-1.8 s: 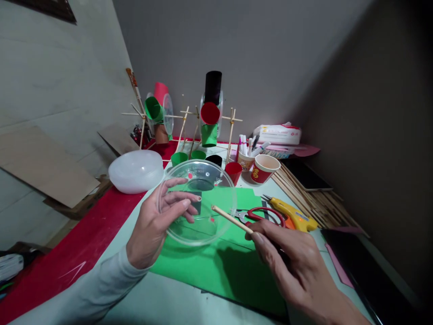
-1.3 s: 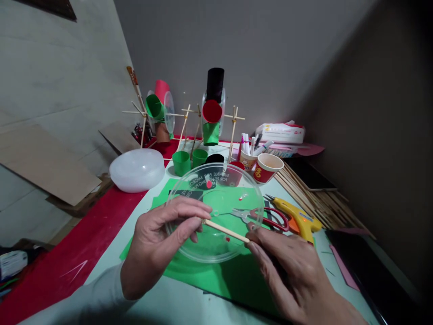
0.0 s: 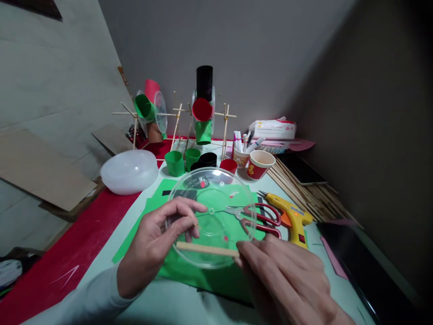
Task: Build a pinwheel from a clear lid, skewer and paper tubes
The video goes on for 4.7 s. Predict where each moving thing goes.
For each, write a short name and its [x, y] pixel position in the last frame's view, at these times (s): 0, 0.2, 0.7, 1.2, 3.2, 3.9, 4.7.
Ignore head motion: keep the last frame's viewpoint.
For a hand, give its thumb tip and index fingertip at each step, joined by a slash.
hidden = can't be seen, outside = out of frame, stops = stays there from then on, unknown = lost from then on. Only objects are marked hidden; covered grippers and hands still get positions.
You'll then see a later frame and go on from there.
clear plastic lid with red marks: [212, 217] [211, 217] [176, 234] [99, 271] hidden [254, 220] [201, 191]
wooden skewer: [211, 250] [219, 240] [255, 192] [253, 207] [257, 202] [245, 207] [235, 189]
right hand: [240, 260]/[233, 253] [250, 247]/[244, 244] [263, 209]/[257, 213] [270, 229]/[249, 226] [278, 226]/[266, 236] [263, 218]/[249, 219] [303, 191]/[291, 206]

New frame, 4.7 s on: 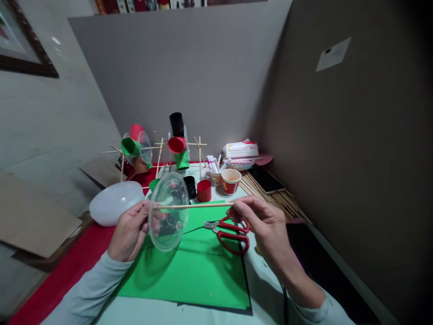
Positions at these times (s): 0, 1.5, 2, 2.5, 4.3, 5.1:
clear plastic lid with red marks: [168, 211] [180, 233] [186, 252] [198, 247] [193, 257] [182, 240]
wooden skewer: [195, 206] [173, 224] [162, 243] [171, 233] hidden [197, 234]
left hand: [159, 202]/[158, 209] [156, 225]/[148, 208] [170, 237]/[168, 243] [169, 233]/[172, 198] [175, 244]/[175, 236] [168, 222]/[165, 218]
right hand: [234, 201]/[232, 213] [213, 214]/[215, 219] [204, 224]/[213, 245] [208, 223]/[214, 245] unknown

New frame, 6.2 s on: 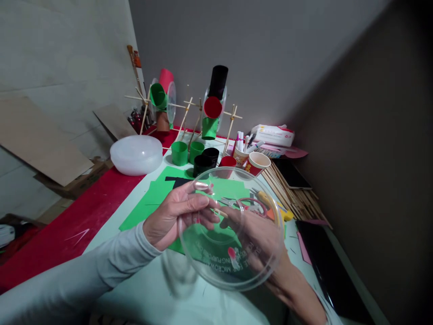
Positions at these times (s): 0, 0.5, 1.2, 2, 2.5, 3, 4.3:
clear plastic lid with red marks: [231, 227] [231, 231] [231, 223] [230, 215] [241, 179] [154, 215] [170, 169]
wooden skewer: [222, 213] [223, 218] [231, 214] [226, 204] [241, 212] [158, 258] [165, 194]
left hand: [214, 200]/[210, 191] [216, 202]/[209, 194] [210, 195]/[210, 192] [214, 199]/[211, 183] [169, 152]/[182, 153] [166, 203]/[166, 206] [136, 166]/[143, 156]
right hand: [234, 232]/[215, 212] [236, 237]/[216, 221] [231, 220]/[229, 218] [232, 212]/[233, 213] [236, 191]/[241, 197] [159, 212]/[168, 218] [161, 193]/[159, 194]

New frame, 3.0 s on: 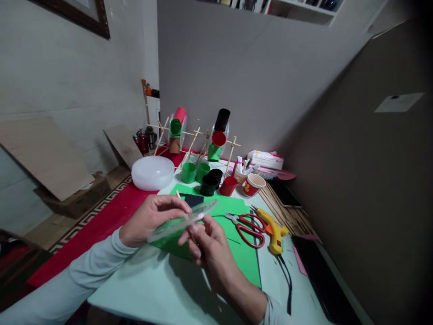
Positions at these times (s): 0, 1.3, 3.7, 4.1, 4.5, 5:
clear plastic lid with red marks: [183, 221] [184, 186] hidden hidden hidden hidden
wooden skewer: [198, 246] [183, 207] [181, 216] stops
left hand: [193, 212]/[192, 214] [154, 183]/[159, 174] [152, 176]/[159, 167] [139, 164]/[141, 160] [140, 164]/[143, 163] [140, 163]/[139, 159]
right hand: [189, 217]/[191, 225] [177, 207]/[173, 208] [140, 181]/[145, 172] [141, 188]/[143, 180] [142, 189]/[144, 181] [153, 174]/[155, 167]

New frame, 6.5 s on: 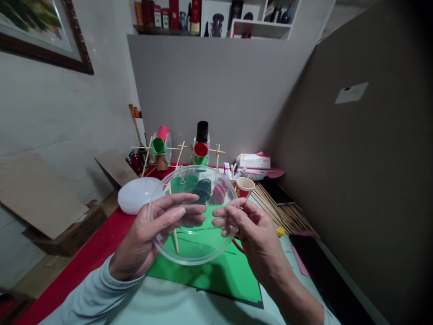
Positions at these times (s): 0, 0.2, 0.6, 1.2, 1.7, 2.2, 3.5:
clear plastic lid: [194, 214] [207, 211] [209, 214] [219, 231] [224, 236] [225, 230] [191, 201]
yellow glue gun: [279, 231] [279, 231] [279, 231] [279, 231] [279, 231] [279, 231] [265, 226]
left hand: [187, 206]/[197, 196] [204, 207]/[207, 201] [208, 213]/[208, 206] [206, 232]/[220, 217] [215, 238]/[225, 232] [185, 204]/[188, 189] [196, 204]/[193, 196]
right hand: [226, 204]/[228, 213] [240, 209]/[242, 201] [226, 242]/[213, 226] [247, 219]/[229, 207] [246, 219]/[231, 199] [252, 211]/[241, 197] [269, 234]/[275, 229]

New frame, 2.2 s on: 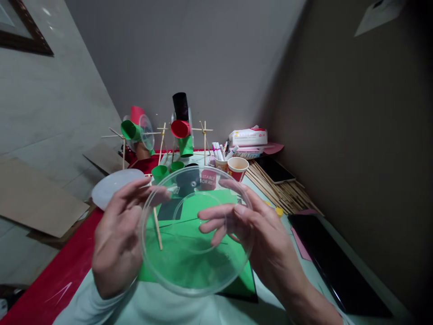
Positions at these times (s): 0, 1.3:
clear plastic lid: [197, 230] [157, 196]
yellow glue gun: [276, 210] [262, 209]
left hand: [142, 202]/[148, 182] [162, 199]/[161, 188]
right hand: [234, 201]/[221, 183] [264, 218]/[271, 211]

